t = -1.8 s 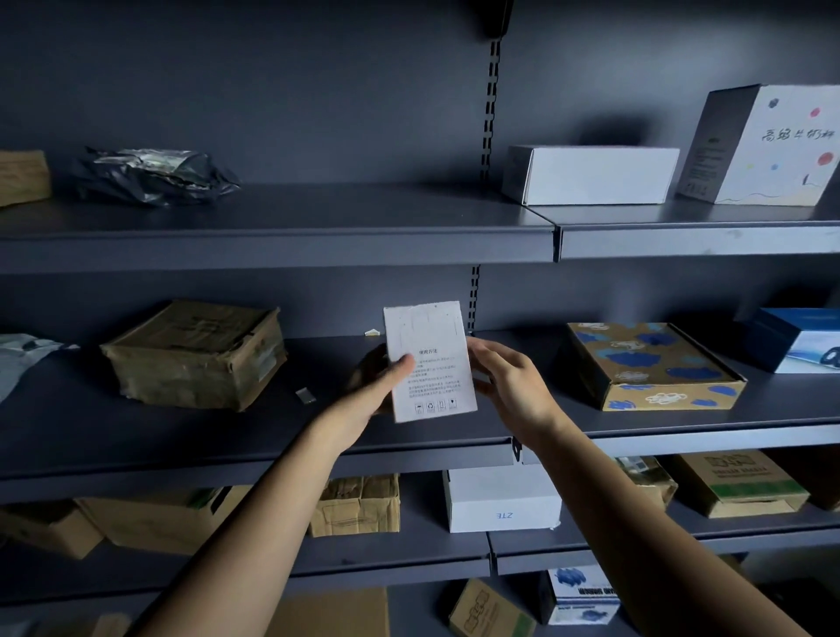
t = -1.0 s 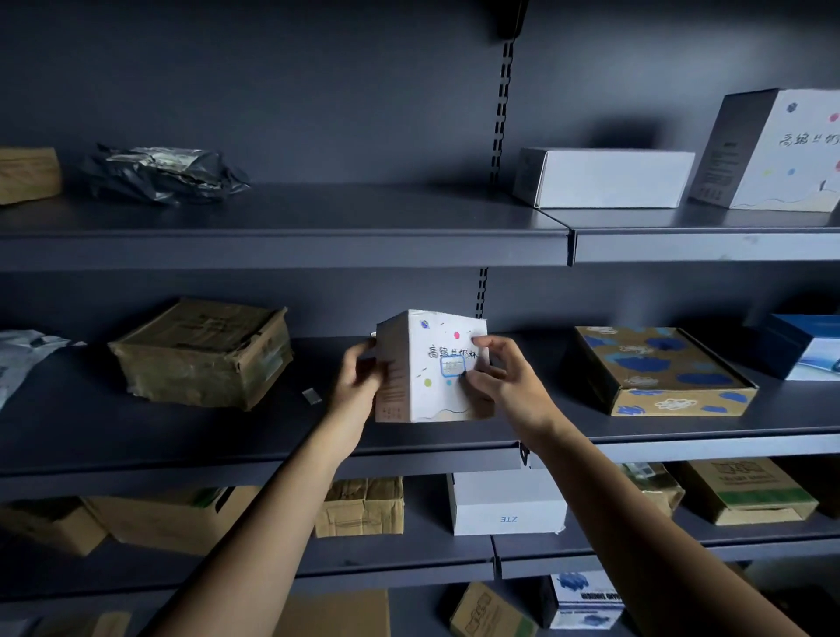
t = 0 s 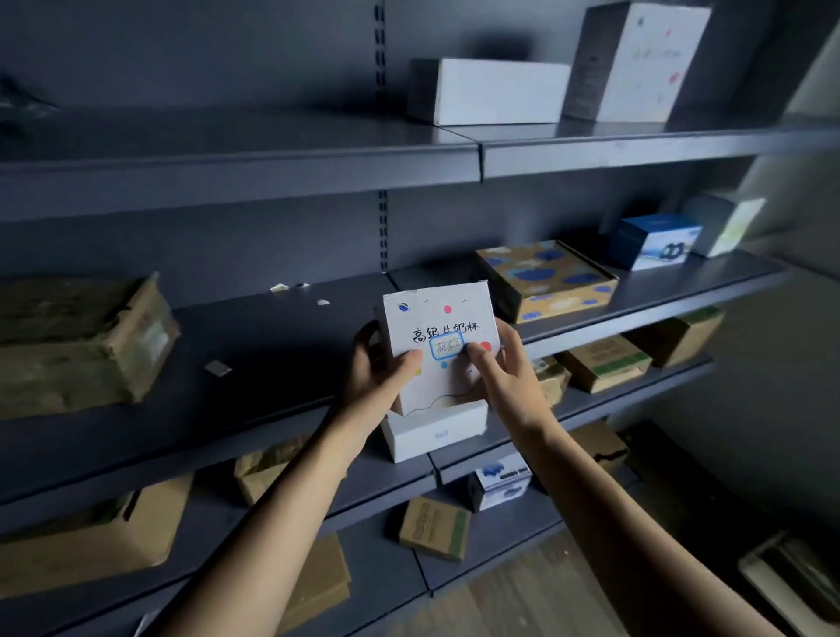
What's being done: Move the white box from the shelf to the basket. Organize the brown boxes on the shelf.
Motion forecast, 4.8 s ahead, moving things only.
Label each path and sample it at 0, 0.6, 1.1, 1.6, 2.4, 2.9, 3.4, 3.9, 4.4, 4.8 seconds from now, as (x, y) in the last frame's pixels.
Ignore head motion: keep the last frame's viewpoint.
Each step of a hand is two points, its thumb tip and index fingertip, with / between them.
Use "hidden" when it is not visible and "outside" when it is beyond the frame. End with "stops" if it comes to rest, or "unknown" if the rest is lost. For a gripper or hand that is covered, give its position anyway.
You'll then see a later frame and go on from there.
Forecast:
small white box with colorful dots: (438, 345) outside outside outside outside outside outside outside stops
left hand: (412, 361)/(405, 330) outside outside outside outside outside outside outside outside outside
right hand: (465, 346)/(475, 325) outside outside outside outside outside outside outside outside outside

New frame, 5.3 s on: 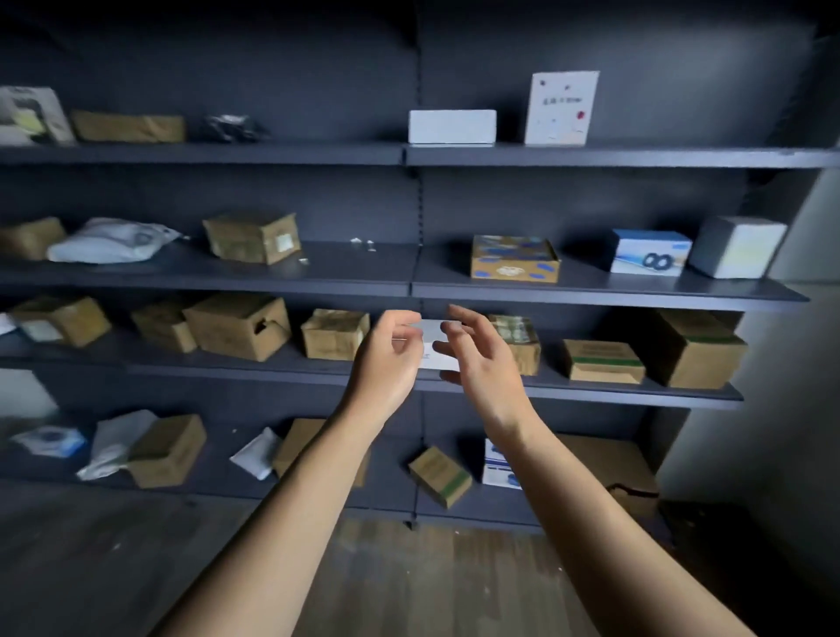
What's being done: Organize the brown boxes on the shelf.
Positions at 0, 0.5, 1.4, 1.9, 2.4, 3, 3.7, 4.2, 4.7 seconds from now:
worn taped brown cardboard box: (252, 236) (252, 236) (252, 236) (250, 235) (245, 241) (226, 241) (223, 226) (233, 223) (231, 228)
left hand: (414, 336)/(423, 318) (180, 268)/(187, 251) (194, 226)/(200, 219) (203, 213)/(204, 210) (198, 232)/(191, 229) (176, 244)/(167, 238) (190, 224)/(195, 218) (193, 224)/(199, 222) (196, 233)/(188, 220)
right hand: (452, 324)/(444, 307) (217, 260)/(218, 248) (239, 228)/(250, 220) (251, 228)/(257, 229) (248, 231)/(257, 231) (232, 238)/(238, 237) (198, 219)/(225, 218) (212, 218)/(227, 212) (225, 224)/(228, 214)

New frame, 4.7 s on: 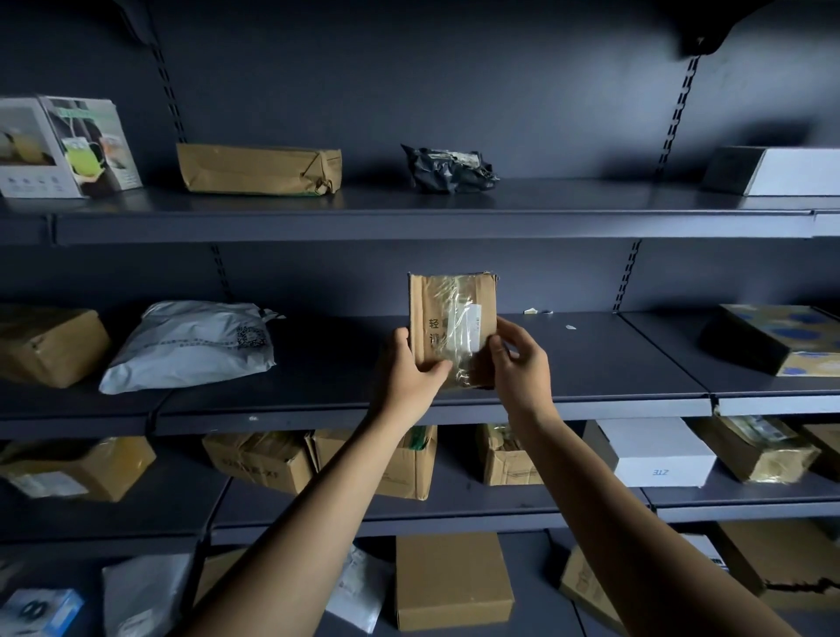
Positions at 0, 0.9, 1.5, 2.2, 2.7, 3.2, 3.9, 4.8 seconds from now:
worn taped brown cardboard box: (453, 330) (432, 335) (451, 330) (457, 367) (468, 363) (441, 362) (446, 357) (423, 351)
left hand: (450, 360)/(415, 331) (393, 355)/(390, 344) (408, 358)/(397, 350) (414, 351)/(387, 344) (456, 335)/(415, 334) (466, 342)/(394, 338) (395, 355)/(403, 362) (377, 360)/(376, 338)
right hand: (496, 339)/(490, 320) (482, 352)/(506, 337) (503, 339)/(499, 342) (492, 344)/(494, 339) (477, 340)/(489, 335) (470, 357)/(450, 334) (491, 356)/(488, 355) (480, 335)/(465, 356)

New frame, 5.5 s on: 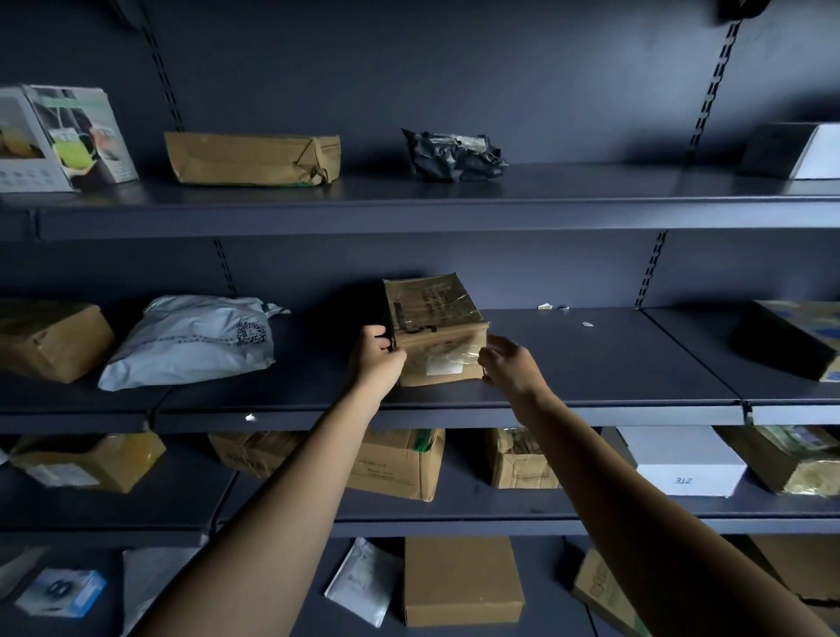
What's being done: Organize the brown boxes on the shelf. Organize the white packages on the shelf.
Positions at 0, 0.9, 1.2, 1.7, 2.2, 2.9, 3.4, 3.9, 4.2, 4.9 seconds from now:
worn taped brown cardboard box: (434, 328) (452, 327) stops
gray-white plastic mailer bag: (192, 340) (192, 340) (192, 340) (184, 340) (180, 350) (143, 357) (136, 381) (73, 396) (91, 381) (134, 368)
left hand: (400, 353)/(384, 330) (154, 376)/(164, 352) (100, 373)/(112, 349) (128, 349)/(132, 349) (144, 367)/(131, 350) (85, 385)/(64, 352) (92, 382)/(66, 363) (29, 349)/(80, 327) (39, 351)/(60, 333) (76, 358)/(100, 373)
right hand: (478, 352)/(472, 342) (234, 361)/(232, 348) (201, 364)/(196, 350) (230, 346)/(263, 339) (212, 378)/(210, 377) (180, 397)/(196, 367) (165, 393)/(188, 368) (125, 340)/(117, 349) (122, 366)/(96, 345) (161, 394)/(187, 360)

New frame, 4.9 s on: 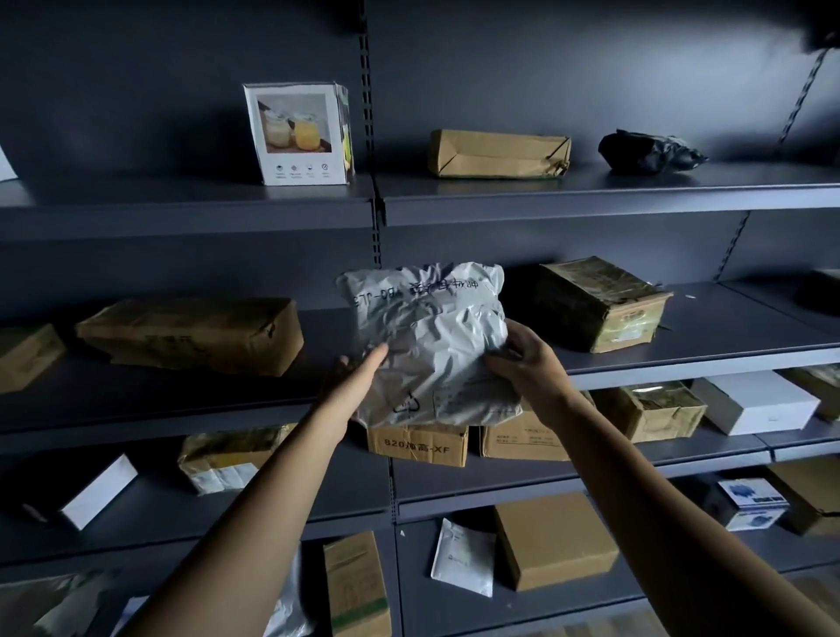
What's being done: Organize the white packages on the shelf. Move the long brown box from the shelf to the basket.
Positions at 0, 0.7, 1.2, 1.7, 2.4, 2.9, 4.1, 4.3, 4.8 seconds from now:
gray-white plastic mailer bag: (430, 344) (439, 335) (416, 349) (395, 345) (415, 329) stops
long brown cardboard box: (193, 335) (193, 335) (193, 335) (193, 335) (193, 335) (193, 335) (199, 360) (209, 363) (200, 357)
left hand: (386, 338)/(355, 357) (402, 371)/(389, 343) (365, 357)/(336, 349) (361, 379)/(346, 357) (343, 345)/(347, 325) (214, 322)/(222, 305) (133, 368)/(149, 370) (148, 381)/(144, 371) (139, 389)/(166, 400)
right hand: (480, 363)/(482, 333) (480, 370)/(485, 336) (464, 346)/(483, 331) (405, 371)/(415, 332) (357, 334)/(356, 313) (277, 315)/(291, 305) (229, 372)/(226, 374) (224, 372)/(223, 385) (177, 363)/(208, 367)

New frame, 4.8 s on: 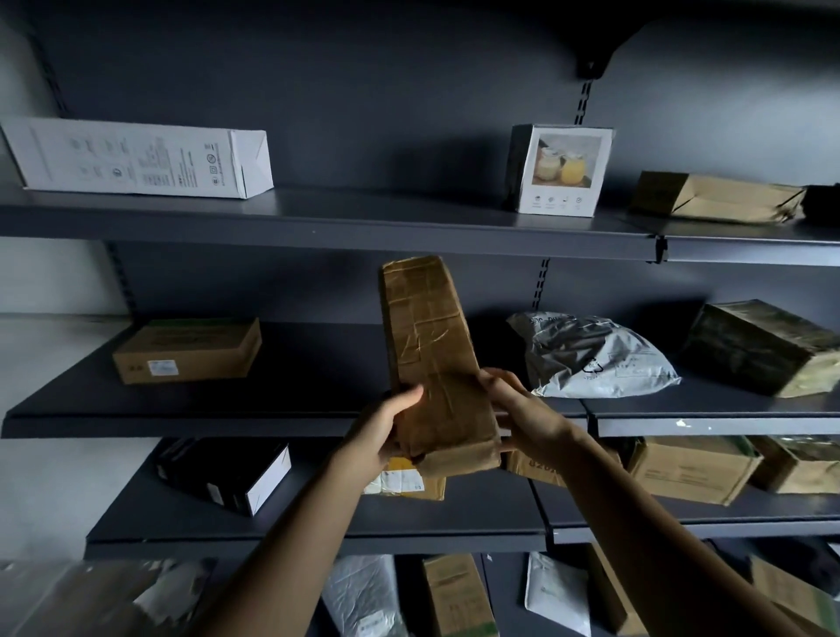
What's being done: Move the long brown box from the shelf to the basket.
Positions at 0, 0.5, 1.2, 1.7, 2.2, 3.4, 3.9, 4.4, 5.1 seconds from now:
long brown cardboard box: (437, 365) (448, 375) (468, 406) (467, 395) (467, 403) (722, 511) outside outside outside
left hand: (428, 391)/(429, 403) (459, 383)/(436, 400) (435, 398)/(450, 423) (417, 394)/(442, 410) (461, 395)/(459, 414) (705, 503)/(667, 490) outside outside outside
right hand: (477, 372)/(472, 377) (459, 422)/(477, 375) (505, 399)/(495, 400) (516, 357)/(490, 394) (495, 402)/(500, 396) (788, 521)/(766, 502) outside outside outside

